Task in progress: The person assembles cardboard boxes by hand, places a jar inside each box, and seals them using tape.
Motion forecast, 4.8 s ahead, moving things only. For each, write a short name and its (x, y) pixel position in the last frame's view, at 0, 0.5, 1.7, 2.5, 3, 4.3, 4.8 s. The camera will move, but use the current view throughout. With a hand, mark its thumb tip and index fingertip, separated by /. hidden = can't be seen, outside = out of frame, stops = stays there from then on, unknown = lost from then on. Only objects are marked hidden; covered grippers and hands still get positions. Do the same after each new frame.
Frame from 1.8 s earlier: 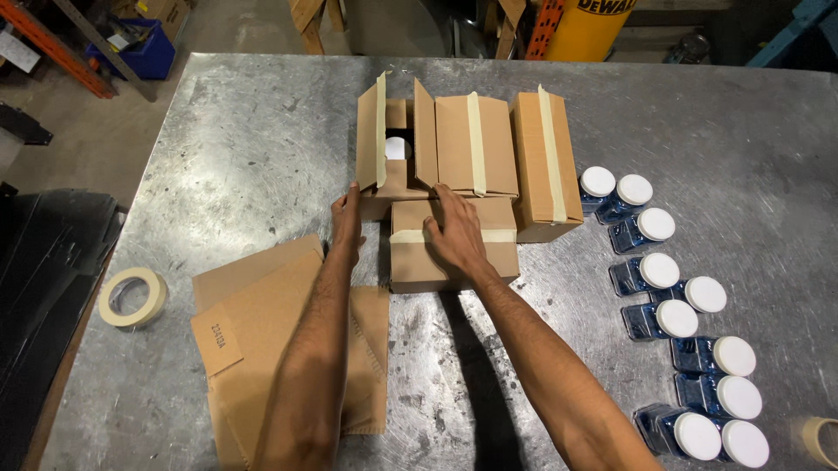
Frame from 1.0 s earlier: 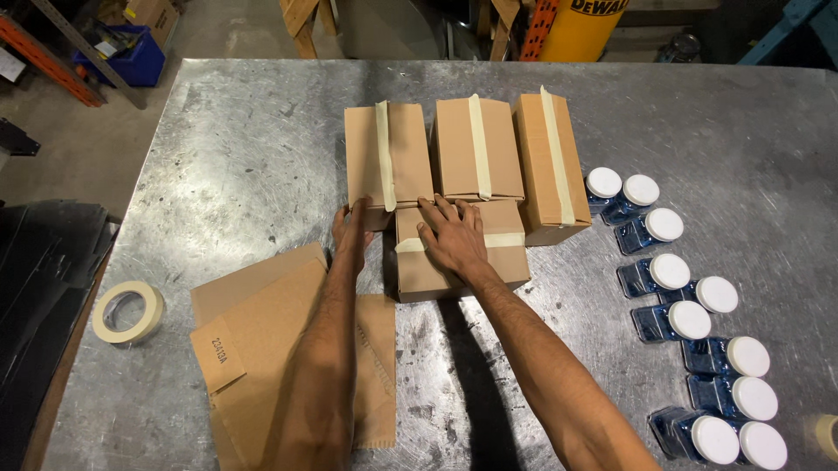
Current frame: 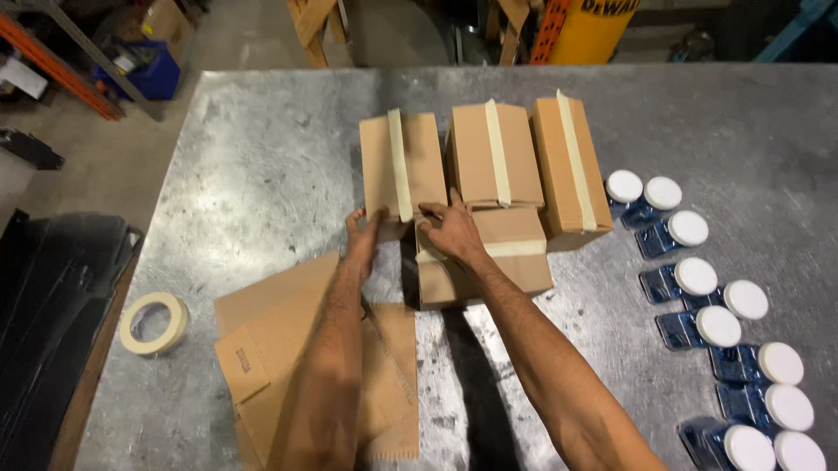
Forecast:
left hand: (381, 204)/(366, 209) (389, 203)/(372, 187) (404, 223)/(408, 211) (405, 224)/(408, 209) (406, 223)/(400, 204) (395, 228)/(390, 185) (372, 218)/(353, 196)
right hand: (421, 224)/(419, 205) (422, 227)/(418, 212) (404, 173)/(403, 152) (396, 127)/(400, 119) (394, 195)/(409, 155) (427, 226)/(422, 196) (427, 218)/(431, 189)

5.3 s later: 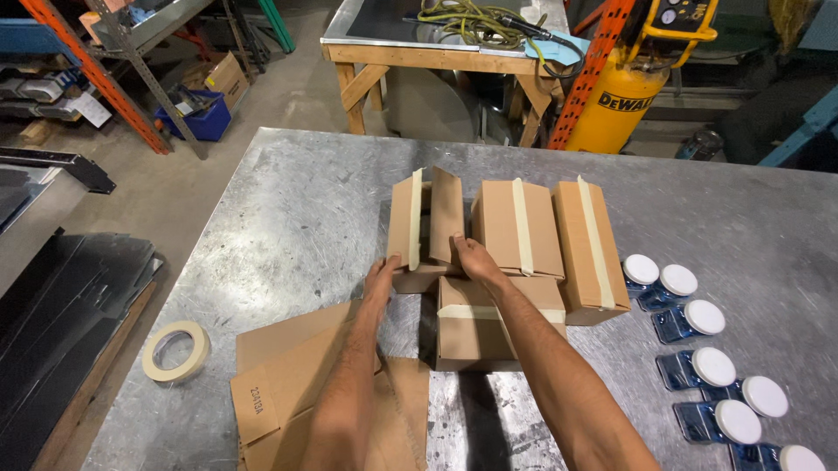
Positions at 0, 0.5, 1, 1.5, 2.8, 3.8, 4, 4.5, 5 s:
brown cardboard box with masking tape: (426, 229) (435, 232) (433, 230) (424, 206) outside outside outside outside outside
left hand: (403, 253)/(386, 259) (417, 245)/(402, 260) (408, 247)/(393, 254) (399, 226)/(385, 230) outside outside/(569, 470) outside/(571, 470) outside/(564, 469) outside/(525, 466)
right hand: (452, 230)/(461, 241) (461, 216)/(469, 239) (445, 201)/(455, 227) (450, 198)/(439, 217) outside/(615, 470) outside/(632, 460) outside/(643, 462) outside outside

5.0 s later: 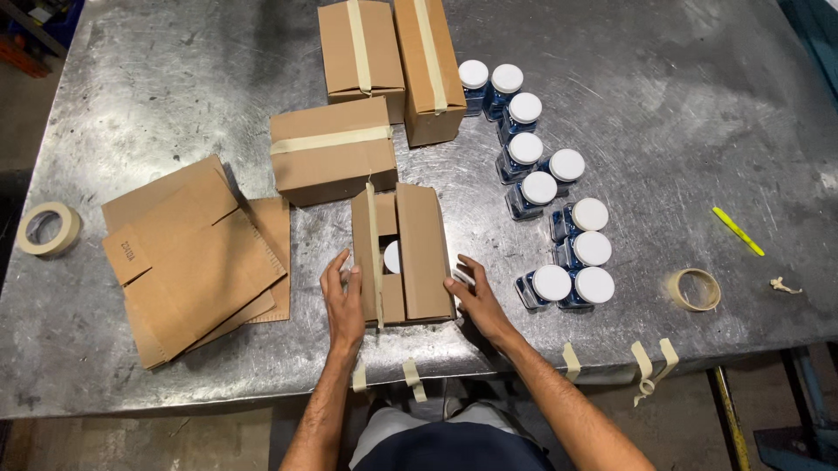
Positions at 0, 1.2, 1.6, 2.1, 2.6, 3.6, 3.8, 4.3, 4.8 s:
thin roll of masking tape: (694, 289) (694, 289) (694, 289) (694, 289) (682, 289) (590, 269) (520, 276) (438, 287) (415, 264)
left hand: (357, 269)/(347, 252) (369, 271)/(348, 251) (388, 257)/(362, 233) (574, 244)/(567, 216) (680, 294)/(675, 266) (603, 266)/(593, 231) (510, 265)/(514, 247) (422, 259)/(425, 261) (393, 242)/(391, 231)
right hand: (444, 279)/(458, 257) (444, 285)/(457, 251) (475, 271)/(480, 239) (630, 253)/(629, 232) (654, 296)/(674, 288) (572, 299)/(577, 289) (500, 308)/(496, 296) (427, 325)/(435, 317) (421, 289)/(419, 280)

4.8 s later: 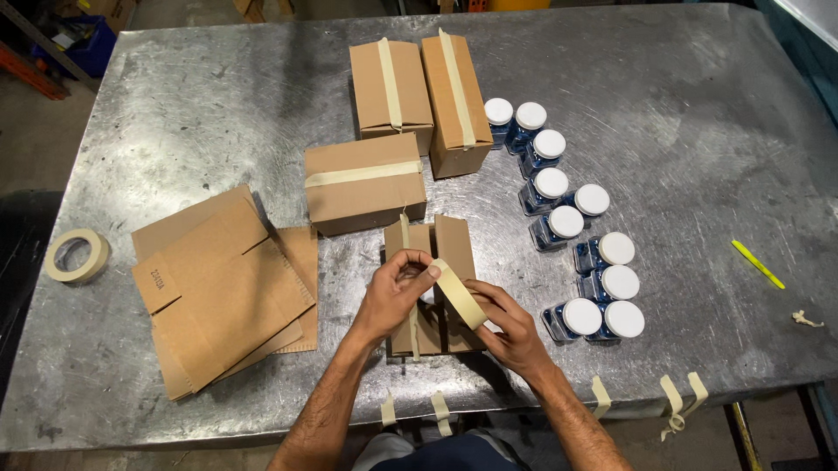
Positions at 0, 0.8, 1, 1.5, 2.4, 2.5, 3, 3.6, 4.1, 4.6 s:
thin roll of masking tape: (458, 296) (455, 287) (455, 287) (448, 278) (444, 275) (442, 276) (452, 332) (454, 393) (453, 389) (455, 382)
left hand: (438, 274)/(434, 262) (404, 229)/(406, 230) (409, 228)/(410, 232) (438, 219)/(435, 221) (439, 222)/(432, 222) (437, 233)/(432, 226) stops
right hand: (465, 320)/(463, 311) (475, 305)/(469, 309) (472, 300)/(465, 302) (447, 313)/(451, 301) (449, 303)/(442, 297) (448, 305)/(444, 298) (452, 344)/(452, 337) (445, 375)/(442, 394) (446, 363)/(444, 390) (446, 351)/(455, 370)

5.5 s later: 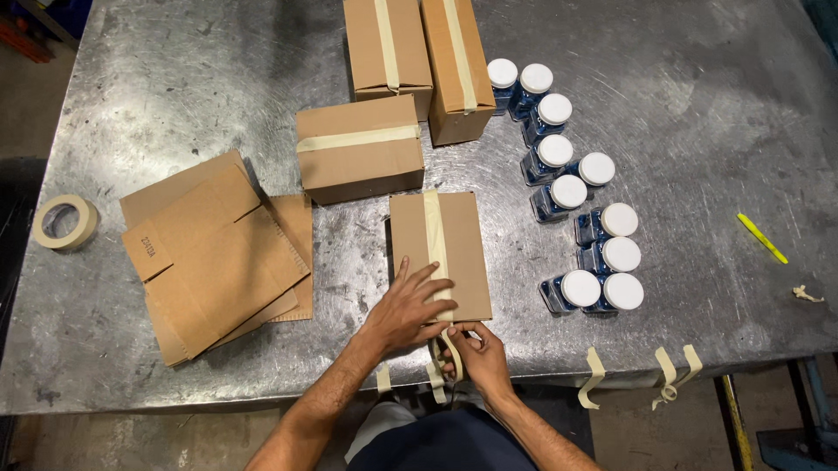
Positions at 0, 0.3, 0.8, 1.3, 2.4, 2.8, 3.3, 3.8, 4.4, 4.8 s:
thin roll of masking tape: (448, 357) (449, 358) (439, 361) (456, 351) (521, 299) (520, 300) (602, 332) (659, 286) stops
left hand: (448, 327)/(455, 307) (448, 330)/(478, 325) (457, 335)/(469, 324) (440, 326)/(461, 302) (440, 297)/(441, 271) (439, 231)/(435, 196) (445, 228)/(437, 189) (444, 220)/(434, 195) (401, 219)/(376, 202) (399, 259)/(389, 252)
right hand: (450, 329)/(449, 332) (457, 331)/(453, 331) (450, 330)/(447, 334) (468, 328)/(466, 332) (508, 318)/(509, 300) (522, 329)/(516, 317) (633, 377)/(606, 349) (663, 307)/(655, 298) (485, 274)/(491, 258) (481, 270)/(481, 258)

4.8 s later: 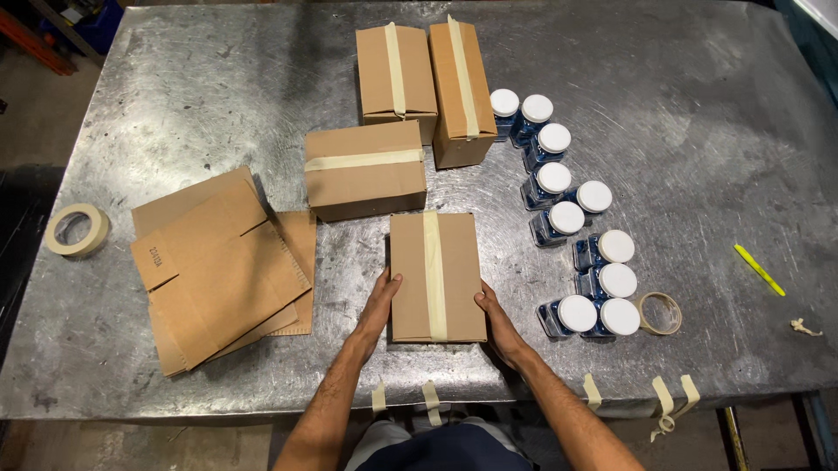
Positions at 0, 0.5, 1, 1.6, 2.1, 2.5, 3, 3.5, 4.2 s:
brown cardboard box with masking tape: (436, 277) (421, 277) (431, 278) (428, 277) (422, 277) (421, 277) (394, 281) (466, 251) (473, 220)
left hand: (399, 277)/(390, 269) (400, 269)/(368, 249) (427, 268)/(381, 233) (426, 266)/(377, 229) (394, 272)/(375, 267) (388, 283)/(375, 286) (371, 287)/(354, 288) (448, 265)/(416, 261) (418, 218)/(405, 216)
right hand: (479, 291)/(480, 279) (453, 281)/(475, 248) (425, 228)/(426, 214) (422, 228)/(428, 192) (444, 272)/(469, 254) (455, 274)/(459, 271) (421, 279)/(436, 273) (496, 320)/(507, 327) (515, 236)/(530, 235)

